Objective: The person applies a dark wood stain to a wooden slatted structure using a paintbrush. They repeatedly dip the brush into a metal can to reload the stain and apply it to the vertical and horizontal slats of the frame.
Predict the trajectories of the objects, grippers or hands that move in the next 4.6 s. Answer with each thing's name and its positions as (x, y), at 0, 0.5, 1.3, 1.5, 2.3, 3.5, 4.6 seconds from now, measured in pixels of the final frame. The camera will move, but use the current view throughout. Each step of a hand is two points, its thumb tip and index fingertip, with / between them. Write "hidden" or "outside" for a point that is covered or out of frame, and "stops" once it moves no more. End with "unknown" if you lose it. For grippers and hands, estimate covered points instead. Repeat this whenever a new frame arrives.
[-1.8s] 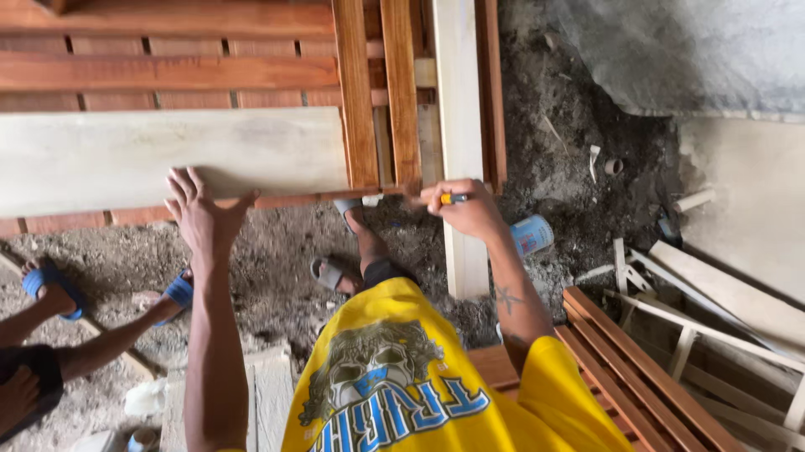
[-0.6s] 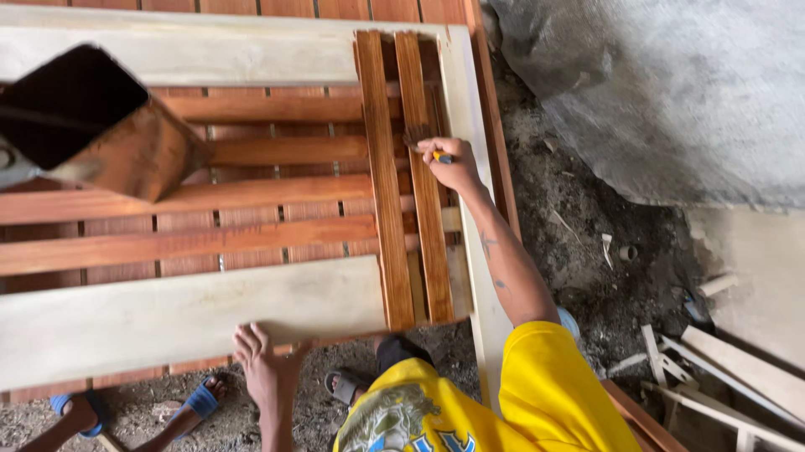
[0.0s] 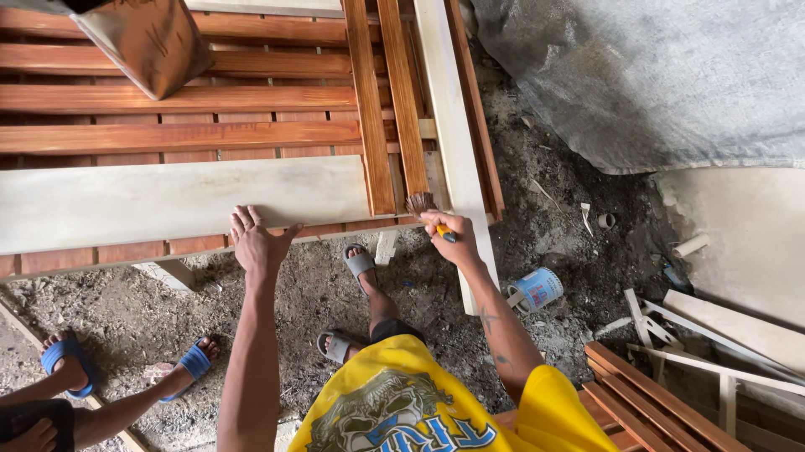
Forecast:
paintbrush with yellow handle: (434, 220) (436, 240) (386, 87) (397, 133) (421, 147) (446, 234) (428, 173)
left hand: (302, 227)/(242, 205) (289, 226)/(242, 204) (300, 240)/(255, 232) (301, 237)/(255, 229) (292, 243)/(258, 229) (324, 262)/(276, 254) (323, 248)/(264, 241)
right hand: (433, 233)/(431, 232) (429, 242)/(429, 244) (381, 91)/(378, 92) (396, 141)/(395, 147) (416, 146)/(416, 145) (431, 218)/(436, 223) (419, 174)/(422, 176)

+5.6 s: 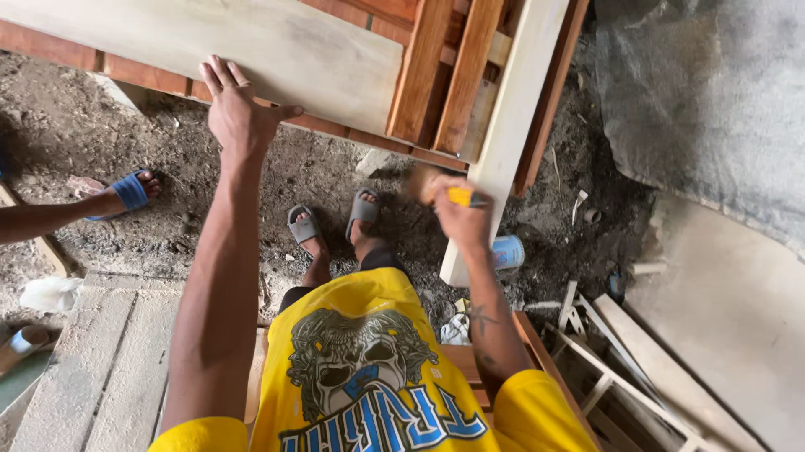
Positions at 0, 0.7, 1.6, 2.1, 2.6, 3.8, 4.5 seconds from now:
paintbrush with yellow handle: (450, 193) (510, 177) (514, 156) (514, 142) (494, 149) (490, 142) (475, 187)
left hand: (297, 117)/(223, 64) (305, 125)/(221, 65) (310, 124)/(214, 73) (312, 135)/(217, 80) (317, 127)/(213, 74) (316, 121)/(224, 57) (313, 106)/(214, 33)
right hand: (444, 179)/(444, 175) (499, 164)/(500, 163) (501, 151)/(501, 151) (505, 139)/(501, 148) (486, 142)/(484, 149) (480, 133)/(481, 142) (468, 180)/(471, 176)

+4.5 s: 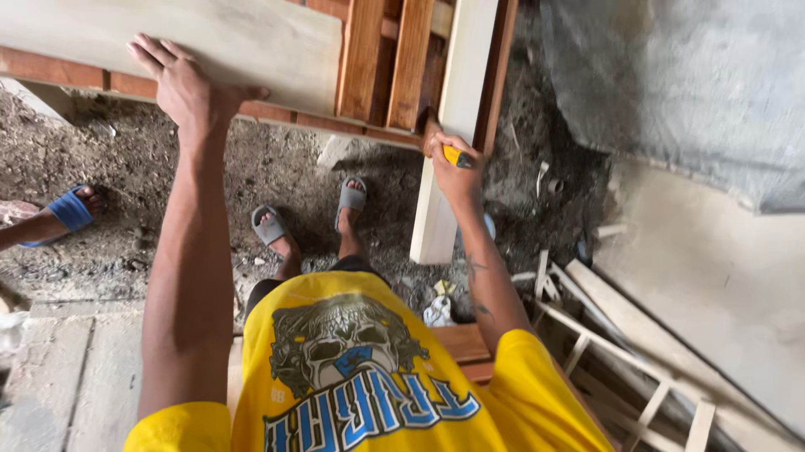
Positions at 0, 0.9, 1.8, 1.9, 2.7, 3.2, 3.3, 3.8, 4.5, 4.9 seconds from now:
paintbrush with yellow handle: (445, 148) (460, 115) (487, 13) (485, 20) (479, 14) outside (468, 9) (486, 18) (492, 7) (475, 9)
left hand: (265, 98)/(145, 39) (260, 90)/(140, 28) (227, 40)/(145, 47) (223, 42)/(143, 49) (223, 46)/(146, 59) (232, 53)/(154, 62) (232, 50)/(153, 60) (228, 42)/(146, 51) (211, 35)/(127, 37) (213, 24)/(128, 28)
right hand: (437, 142)/(439, 138) (444, 118)/(442, 115) (474, 5)/(472, 7) (468, 19)/(465, 22) (468, 9)/(465, 21) (462, 4)/(461, 19) (458, 8)/(461, 18) (463, 25)/(461, 26) (474, 5)/(469, 7) (457, 7)/(454, 8)

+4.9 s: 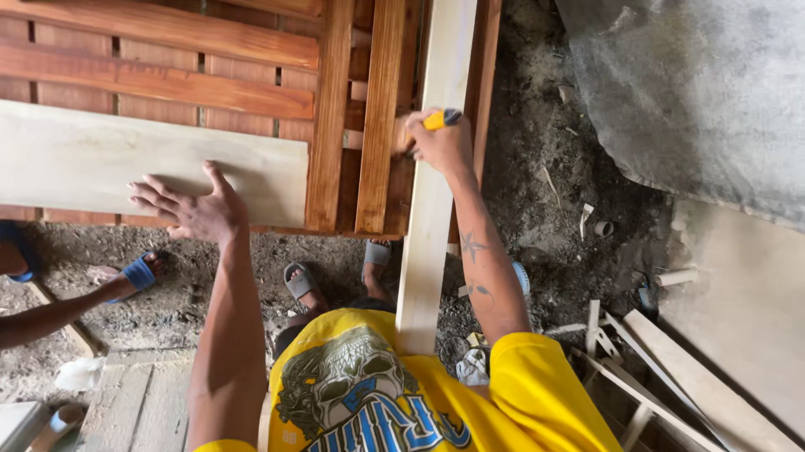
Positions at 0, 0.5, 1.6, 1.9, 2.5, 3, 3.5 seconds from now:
paintbrush with yellow handle: (425, 126) (437, 131) (3, 69) outside outside outside outside
left hand: (208, 161)/(143, 178) (208, 152)/(155, 162) (248, 381)/(262, 377) (211, 380)/(231, 370) (170, 359)/(193, 359) (191, 353)/(214, 353) (201, 369)/(218, 369)
right hand: (414, 117)/(412, 118) (444, 117)/(443, 112) (43, 49)/(49, 43) outside outside outside (100, 95)/(116, 100)

